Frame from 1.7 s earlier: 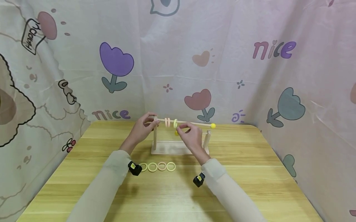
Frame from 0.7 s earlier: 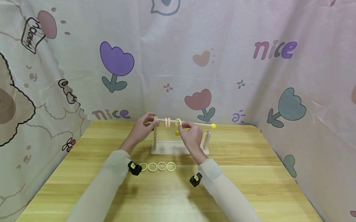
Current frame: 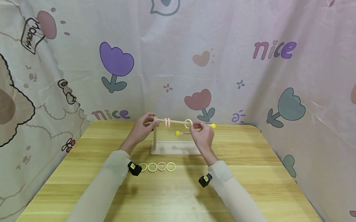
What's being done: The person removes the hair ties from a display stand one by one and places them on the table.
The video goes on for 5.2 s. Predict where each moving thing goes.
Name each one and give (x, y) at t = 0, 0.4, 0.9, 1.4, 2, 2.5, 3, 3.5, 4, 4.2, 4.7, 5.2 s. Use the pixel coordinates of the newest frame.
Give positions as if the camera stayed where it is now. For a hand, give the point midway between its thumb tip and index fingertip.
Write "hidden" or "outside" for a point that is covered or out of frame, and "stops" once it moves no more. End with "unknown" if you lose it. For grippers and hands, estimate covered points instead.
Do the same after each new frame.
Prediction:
yellow hair tie: (189, 123) (194, 123) (200, 124) (205, 125) (212, 126) (214, 126) (216, 127) (218, 129) (214, 134) (208, 137) (199, 143) (193, 149)
right hand: (188, 125) (194, 124) (200, 125) (207, 126) (213, 126) (216, 126) (217, 127) (220, 130) (216, 134) (210, 136) (200, 143) (193, 149)

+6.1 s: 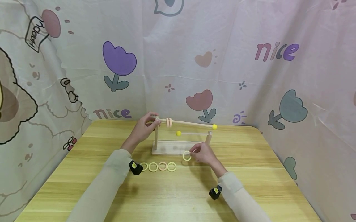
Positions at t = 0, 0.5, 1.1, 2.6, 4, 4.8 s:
yellow hair tie: (187, 156) (185, 159) (182, 162) (180, 164) stops
right hand: (187, 155) (185, 158) (181, 161) (180, 164) (183, 159) (183, 156)

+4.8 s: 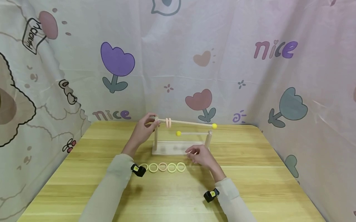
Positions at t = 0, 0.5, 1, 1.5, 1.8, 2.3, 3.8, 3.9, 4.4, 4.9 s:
peach hair tie: (170, 123) (170, 123) (170, 123) (170, 123) (170, 123) (176, 121) (201, 124) (203, 124) (210, 125) (214, 126)
right hand: (184, 156) (184, 151) (174, 132) (166, 125) (168, 124) (175, 123) (201, 126) (203, 126) (210, 127) (215, 127)

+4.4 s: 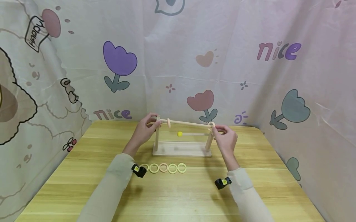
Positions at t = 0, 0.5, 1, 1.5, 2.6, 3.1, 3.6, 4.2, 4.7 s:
peach hair tie: (211, 126) (216, 127) (218, 127) (219, 127) (218, 130) (207, 138) (200, 147) (195, 155) (193, 161)
right hand: (212, 128) (217, 128) (219, 129) (221, 128) (221, 131) (208, 139) (200, 147) (196, 155) (193, 161)

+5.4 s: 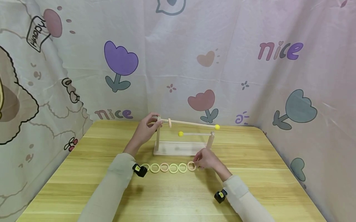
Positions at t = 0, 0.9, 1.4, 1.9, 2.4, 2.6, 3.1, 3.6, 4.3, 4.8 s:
peach hair tie: (170, 123) (170, 123) (170, 123) (170, 123) (170, 123) (170, 123) (170, 123) (170, 123) (178, 123) (187, 123)
right hand: (192, 166) (192, 168) (193, 166) (190, 152) (181, 138) (178, 134) (172, 127) (167, 125) (176, 124) (185, 124)

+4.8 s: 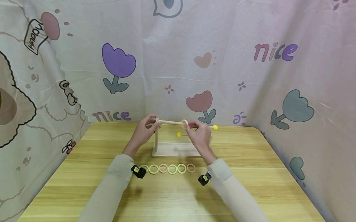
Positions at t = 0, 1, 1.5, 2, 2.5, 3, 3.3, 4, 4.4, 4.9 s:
peach hair tie: (185, 124) (203, 126) (207, 126) (211, 126) (214, 127) (215, 127) (217, 127) (222, 126) (221, 126) (213, 137)
right hand: (183, 125) (203, 127) (207, 127) (212, 128) (214, 128) (217, 128) (217, 128) (224, 127) (223, 127) (214, 137)

